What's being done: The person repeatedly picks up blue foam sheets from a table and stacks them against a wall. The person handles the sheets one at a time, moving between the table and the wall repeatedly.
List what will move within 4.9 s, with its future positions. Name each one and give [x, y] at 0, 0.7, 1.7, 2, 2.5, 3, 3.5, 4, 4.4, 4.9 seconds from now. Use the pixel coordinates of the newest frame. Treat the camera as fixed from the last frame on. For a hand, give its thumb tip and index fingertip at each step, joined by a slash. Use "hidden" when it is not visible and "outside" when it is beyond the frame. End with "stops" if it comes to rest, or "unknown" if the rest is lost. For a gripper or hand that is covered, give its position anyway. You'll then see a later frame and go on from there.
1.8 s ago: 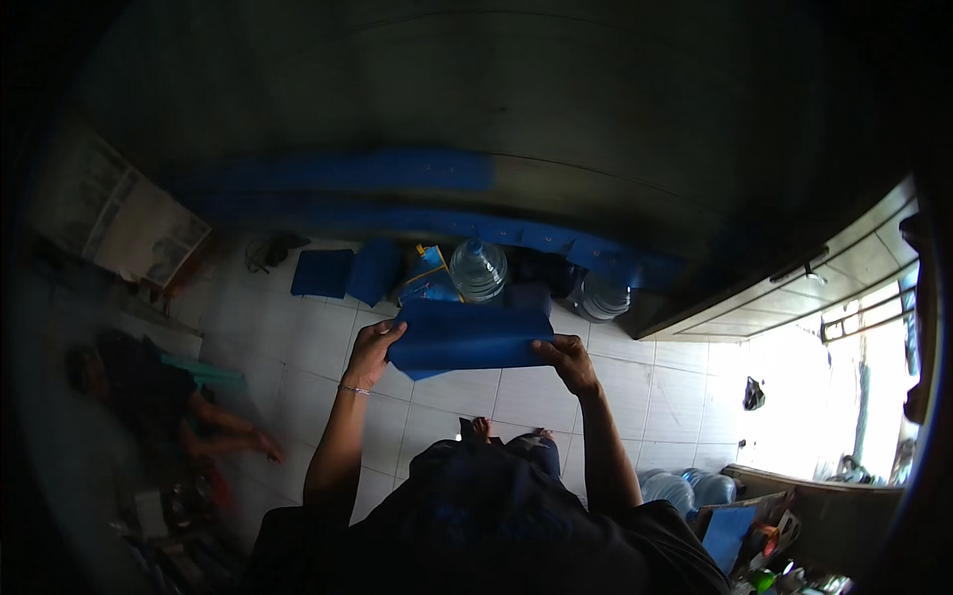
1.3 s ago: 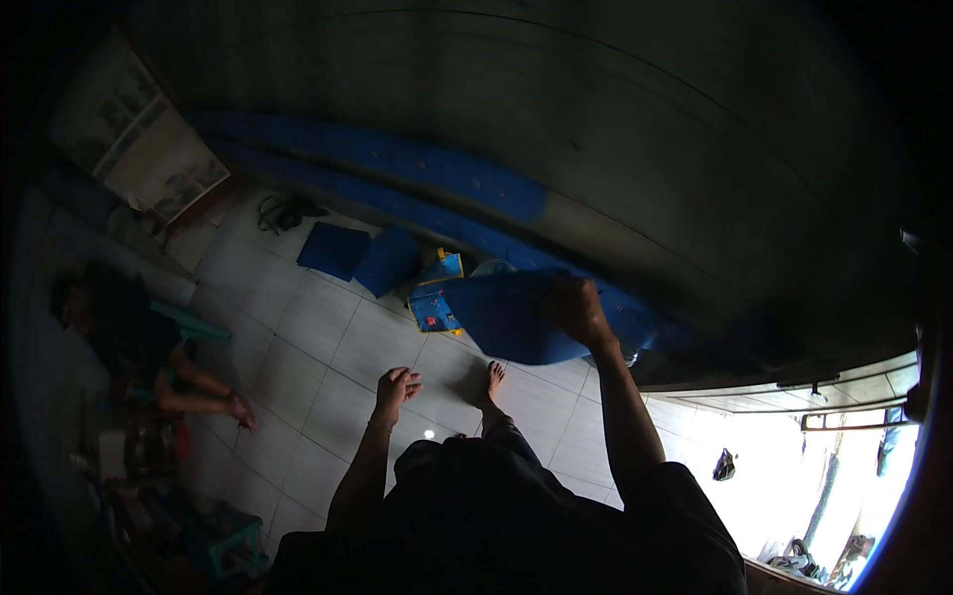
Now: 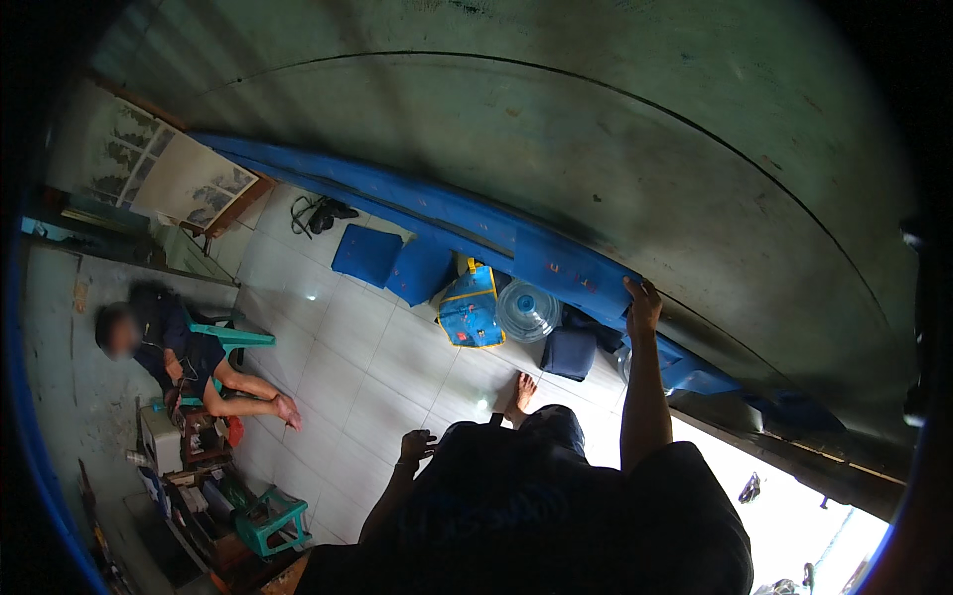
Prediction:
blue printed sheet: [573, 277] [594, 279] [594, 279] [594, 279] [594, 279] [594, 279] [594, 279] [594, 279] [594, 279] hidden
blue printed sheet: hidden hidden outside outside outside [663, 573] [518, 557] [536, 511] [654, 400] [662, 339]
left hand: [431, 433]/[432, 434] [437, 397]/[437, 397] [573, 523]/[570, 516] [569, 547]/[567, 539] [568, 547]/[571, 533] [621, 572]/[625, 551] [473, 472]/[489, 455] [467, 407]/[469, 402] [479, 403]/[482, 405] [470, 468]/[473, 472]
right hand: [629, 281]/[632, 277] [574, 493]/[573, 492] [544, 575]/[544, 572] outside outside outside/[629, 579] [579, 525]/[577, 519] [593, 493]/[603, 484] [657, 363]/[669, 359] [681, 326]/[683, 319]

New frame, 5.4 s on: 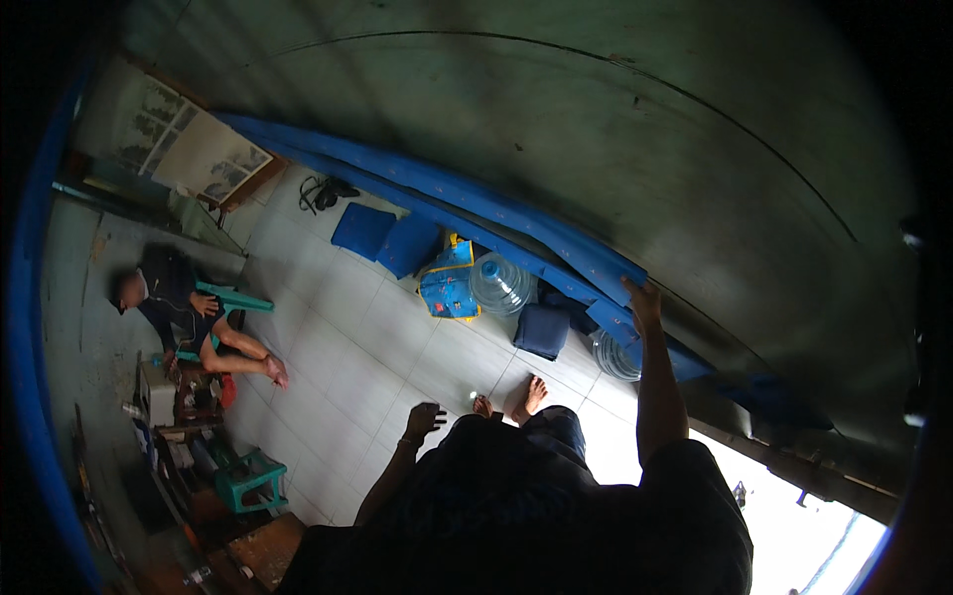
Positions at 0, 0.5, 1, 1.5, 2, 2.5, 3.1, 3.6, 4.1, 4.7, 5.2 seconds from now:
left hand: [436, 404]/[439, 407] [440, 372]/[439, 376] [524, 332]/[521, 331] outside unknown
right hand: [622, 285]/[625, 278] [578, 454]/[581, 451] [471, 500]/[470, 498] [491, 522]/[492, 517] [497, 543]/[497, 538] [507, 527]/[508, 523] [502, 505]/[503, 500] [541, 561]/[538, 556] outside outside/[650, 590] [581, 522]/[592, 506]

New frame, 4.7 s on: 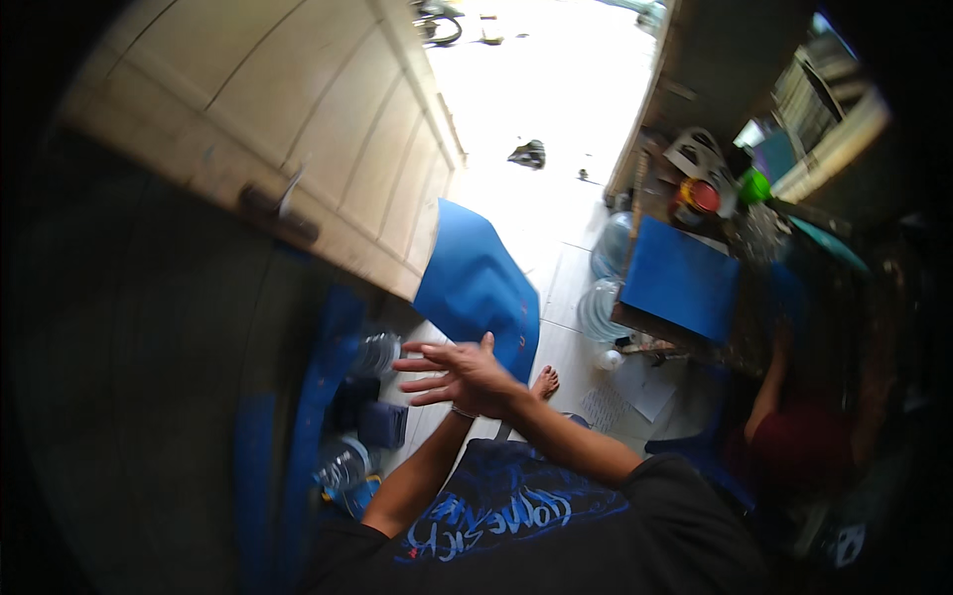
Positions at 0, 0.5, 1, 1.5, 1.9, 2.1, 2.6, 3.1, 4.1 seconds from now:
blue printed sheet: [476, 290] [247, 568] [257, 539] [218, 407] [269, 382] [260, 384] [264, 371] stops
left hand: [486, 341]/[457, 331] [304, 519]/[301, 507] [309, 522]/[313, 519] [339, 487]/[346, 481] [407, 490]/[410, 489] [459, 505]/[458, 510] [407, 505]/[411, 505] [386, 512]/[392, 512] [436, 427]/[465, 415]
right hand: [449, 338]/[424, 340] [357, 450]/[350, 438] [285, 453]/[282, 450] [254, 357]/[247, 349] [290, 344]/[290, 330] [278, 349]/[277, 333] [280, 331]/[290, 329] [451, 417]/[457, 422] [542, 476]/[544, 479]

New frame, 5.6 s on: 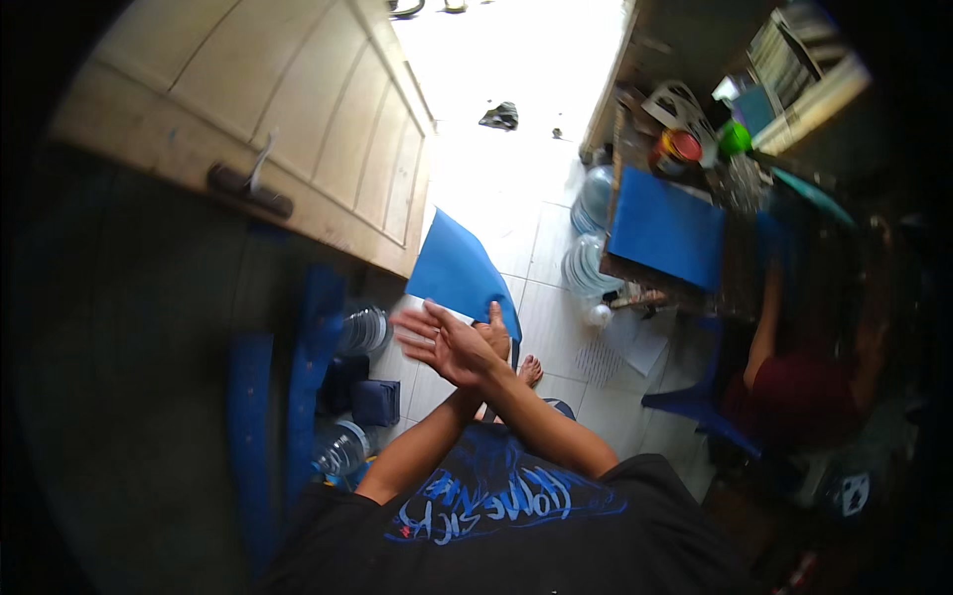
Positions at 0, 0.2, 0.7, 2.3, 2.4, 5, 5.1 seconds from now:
blue printed sheet: [462, 275] [353, 349] [292, 458] [268, 320] [268, 321] hidden hidden
left hand: [514, 315]/[505, 324] [365, 365]/[377, 365] [284, 462]/[285, 454] [409, 443]/[417, 442] [408, 443]/[416, 441] [426, 394]/[426, 395] [427, 396]/[428, 397]
right hand: [460, 292]/[439, 295] [449, 292]/[451, 281] [326, 391]/[333, 387] [273, 275]/[273, 266] [271, 275]/[272, 267] [676, 318]/[659, 303] [684, 313]/[664, 301]

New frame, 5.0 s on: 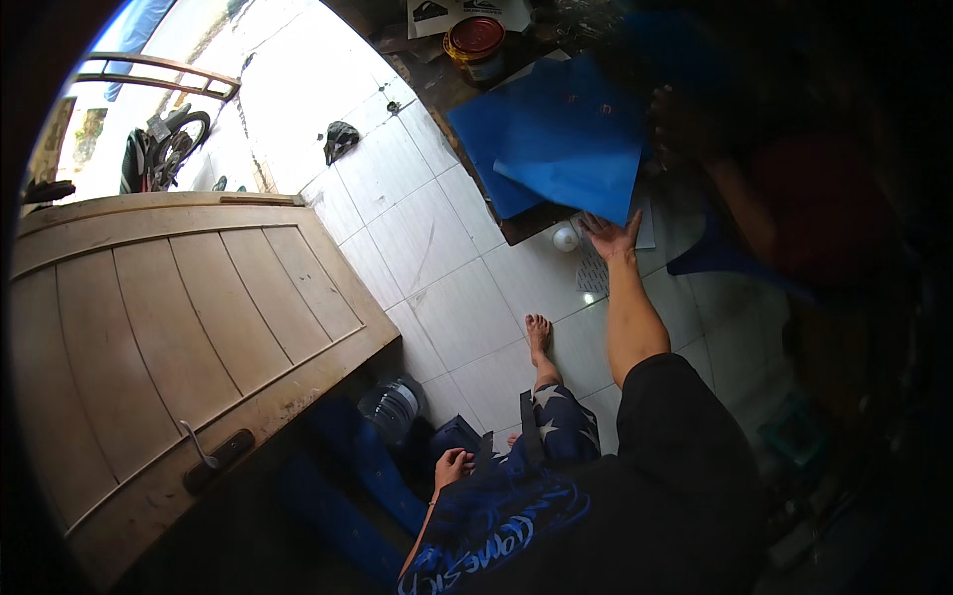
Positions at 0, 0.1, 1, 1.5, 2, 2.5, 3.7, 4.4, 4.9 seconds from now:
blue printed sheet: [573, 141] [568, 149] [393, 468] outside outside outside outside outside outside
left hand: [461, 452]/[464, 450] [464, 453]/[466, 451] [409, 515]/[408, 497] outside outside outside outside outside outside
right hand: [631, 207]/[603, 202] [635, 199]/[606, 198] [398, 567]/[397, 570] [444, 579]/[447, 580] outside outside outside outside outside

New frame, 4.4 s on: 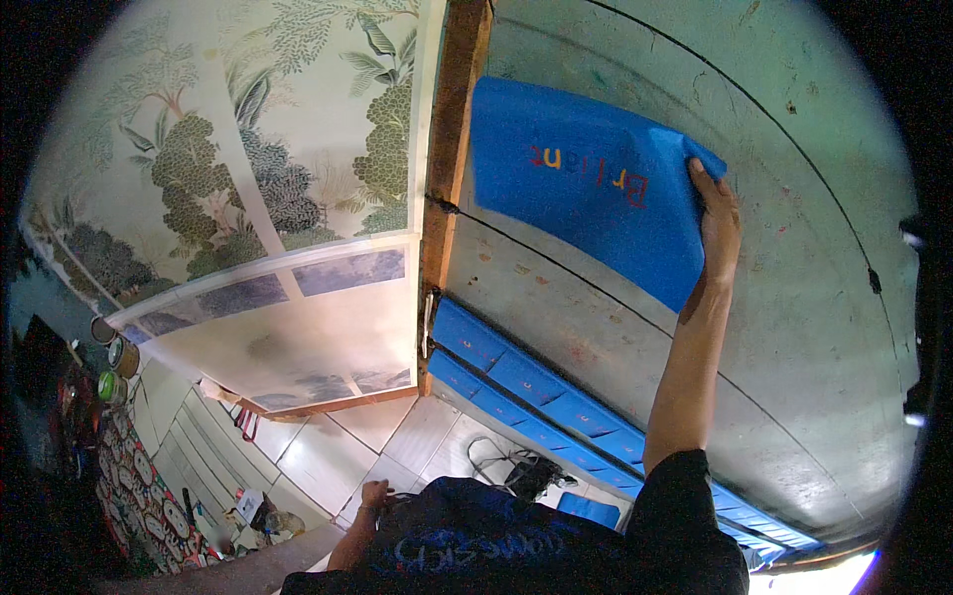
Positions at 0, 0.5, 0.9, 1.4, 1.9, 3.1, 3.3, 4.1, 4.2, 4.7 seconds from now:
blue printed sheet: [593, 181] [591, 281] [579, 331] [524, 285] [515, 291] hidden hidden hidden hidden hidden
left hand: [388, 484]/[386, 486] [372, 490]/[372, 493] [380, 467]/[381, 470] [383, 504]/[384, 506] [407, 492]/[409, 499] [662, 570]/[657, 570] outside outside outside outside
right hand: [696, 169]/[685, 167] [672, 311]/[662, 307] [656, 331]/[651, 330] [596, 309]/[597, 318] [593, 319]/[588, 323] outside outside outside outside outside

